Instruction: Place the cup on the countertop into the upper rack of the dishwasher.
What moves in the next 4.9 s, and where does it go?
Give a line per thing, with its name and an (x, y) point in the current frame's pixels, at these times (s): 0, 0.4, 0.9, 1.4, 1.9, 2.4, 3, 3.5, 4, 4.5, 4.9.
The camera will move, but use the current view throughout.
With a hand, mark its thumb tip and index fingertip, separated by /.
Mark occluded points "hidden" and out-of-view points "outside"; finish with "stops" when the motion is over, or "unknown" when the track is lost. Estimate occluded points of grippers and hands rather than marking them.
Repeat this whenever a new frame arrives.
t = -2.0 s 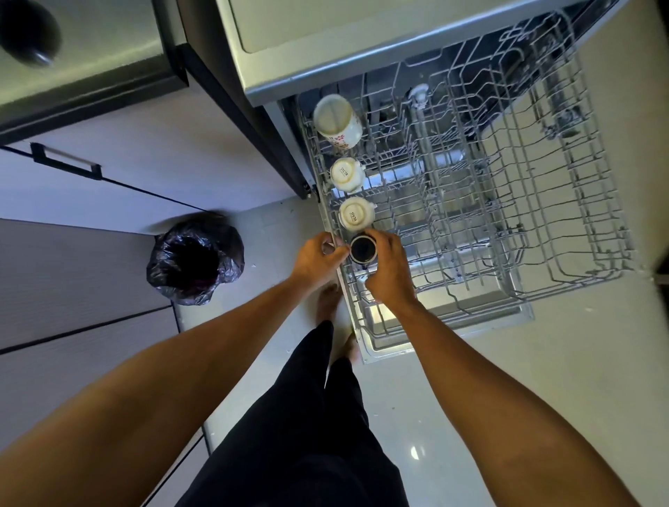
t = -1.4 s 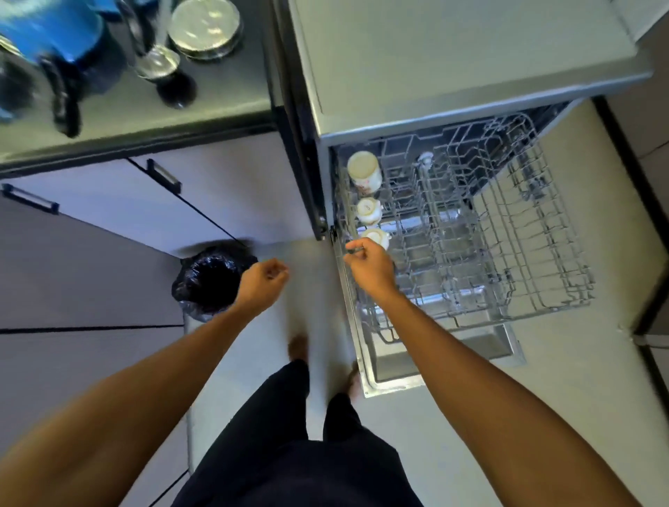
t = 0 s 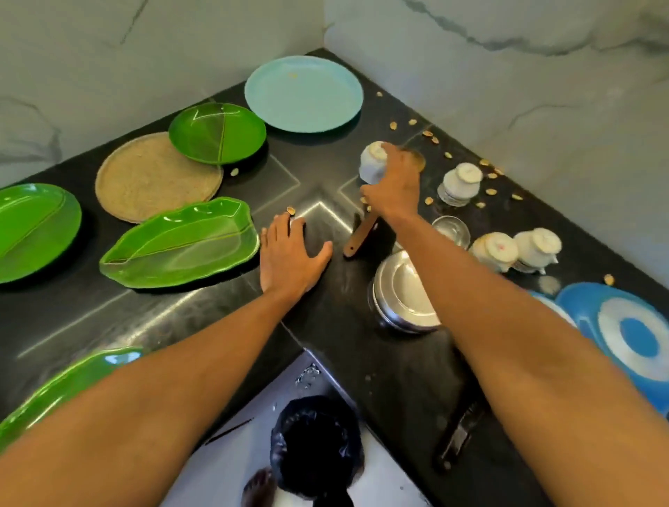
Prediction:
small white cup: (374, 162) (372, 159) (373, 223) (398, 465) outside outside outside outside outside outside outside
left hand: (328, 244)/(303, 227) (331, 242)/(306, 223) (324, 249)/(307, 237) (332, 408)/(340, 403) outside outside outside outside outside outside outside
right hand: (365, 190)/(385, 151) (358, 171)/(381, 142) (344, 237)/(380, 203) (361, 467)/(418, 427) outside outside outside outside outside outside outside

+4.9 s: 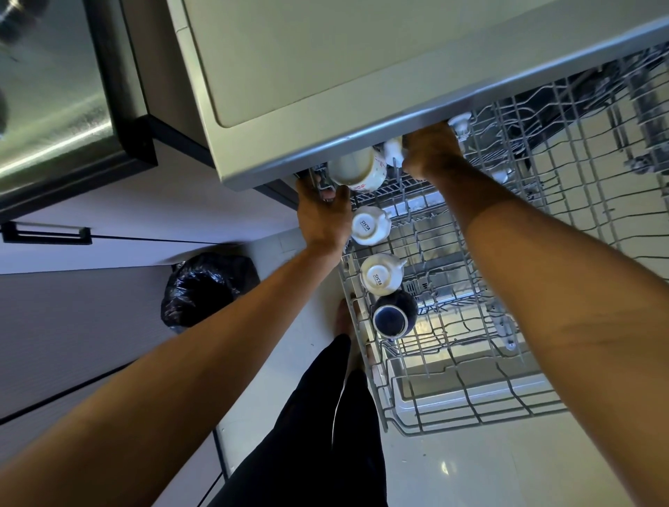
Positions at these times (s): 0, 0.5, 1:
small white cup: (393, 152) (396, 151) (407, 148)
left hand: (344, 183)/(319, 177) (346, 183)/(319, 176) (327, 200)/(320, 205)
right hand: (411, 164)/(410, 146) (410, 170)/(409, 133) (413, 198)/(411, 184)

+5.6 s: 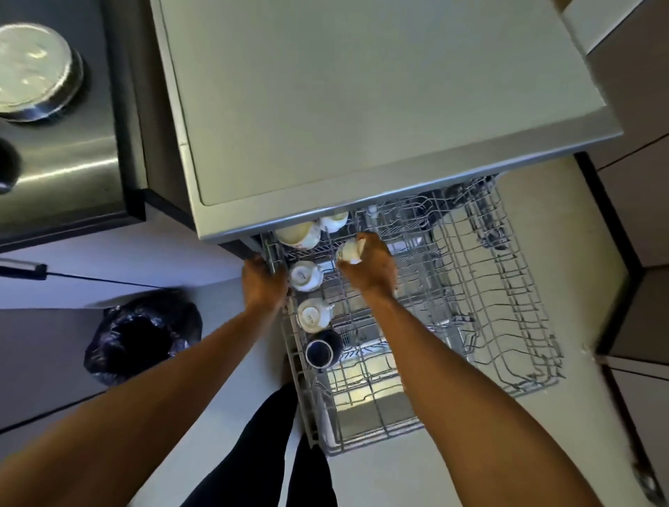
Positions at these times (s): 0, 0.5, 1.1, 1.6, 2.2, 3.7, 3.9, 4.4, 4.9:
white patterned teacup: (351, 252) (334, 245) (344, 236) (337, 241) (334, 240) (339, 238) stops
left hand: (284, 262)/(274, 263) (285, 254)/(269, 248) (285, 253)/(267, 242) (286, 253)/(270, 245) (286, 252)/(269, 243) (287, 253)/(273, 248) (286, 253)/(271, 248) (252, 278)/(254, 274) outside
right hand: (336, 261)/(354, 239) (329, 262)/(339, 234) (332, 244)/(352, 226) (330, 252)/(338, 231) (331, 257)/(337, 226) (328, 250)/(343, 229) (329, 253)/(344, 229) (341, 276)/(341, 269) outside

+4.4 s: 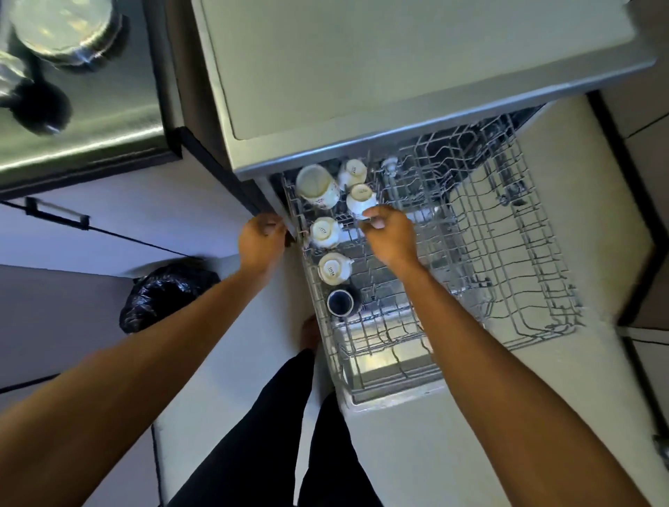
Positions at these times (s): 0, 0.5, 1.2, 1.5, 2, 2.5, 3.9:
white teacup with orange marks: hidden outside outside outside outside outside (363, 225)
left hand: (280, 224)/(282, 221) outside outside outside outside (23, 249)/outside (311, 220)/(292, 209)
right hand: (362, 225)/(362, 218) (12, 192)/(8, 186) outside outside outside outside (351, 235)/(371, 214)

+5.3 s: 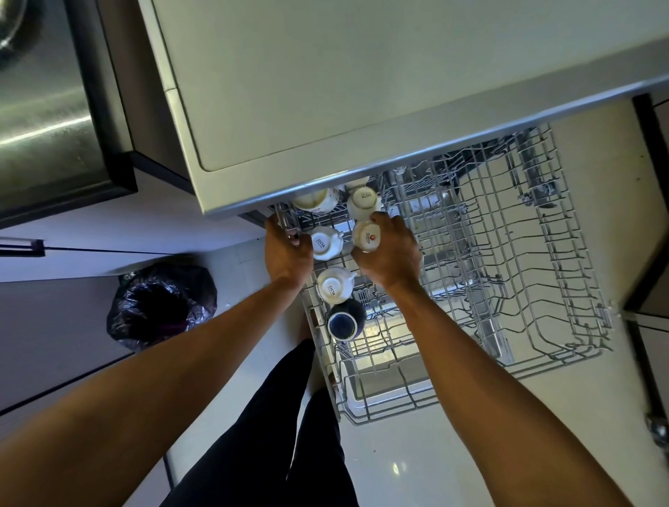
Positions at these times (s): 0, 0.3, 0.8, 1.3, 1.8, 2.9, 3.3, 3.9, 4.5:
left hand: (302, 236)/(286, 220) (300, 237)/(286, 222) (302, 236)/(284, 221) (302, 237)/(285, 221) (303, 235)/(284, 220) outside outside outside outside
right hand: (352, 251)/(373, 221) (357, 244)/(382, 226) (349, 237)/(381, 214) (350, 237)/(382, 221) (354, 237)/(385, 224) outside outside outside outside

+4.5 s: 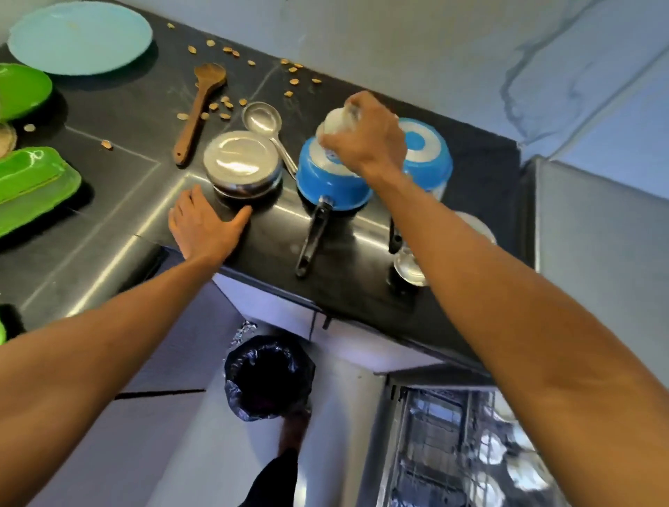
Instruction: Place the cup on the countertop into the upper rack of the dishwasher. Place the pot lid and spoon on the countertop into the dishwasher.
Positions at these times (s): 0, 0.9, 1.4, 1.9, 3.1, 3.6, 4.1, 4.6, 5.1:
white teacup with handle: (337, 125) outside outside (519, 498) outside outside hidden hidden hidden
left hand: (248, 208)/(199, 199) outside (492, 457)/(470, 429) (479, 448)/(473, 433) (479, 480)/(478, 476) (322, 443)/(324, 442) (96, 343)/(99, 331) (185, 264)/(167, 212) (194, 259)/(176, 198)
right hand: (320, 131)/(346, 105) outside (526, 506)/(552, 503) (499, 494)/(523, 491) outside (458, 475)/(462, 467) (205, 312)/(218, 300) (197, 195)/(232, 153) (202, 185)/(221, 129)

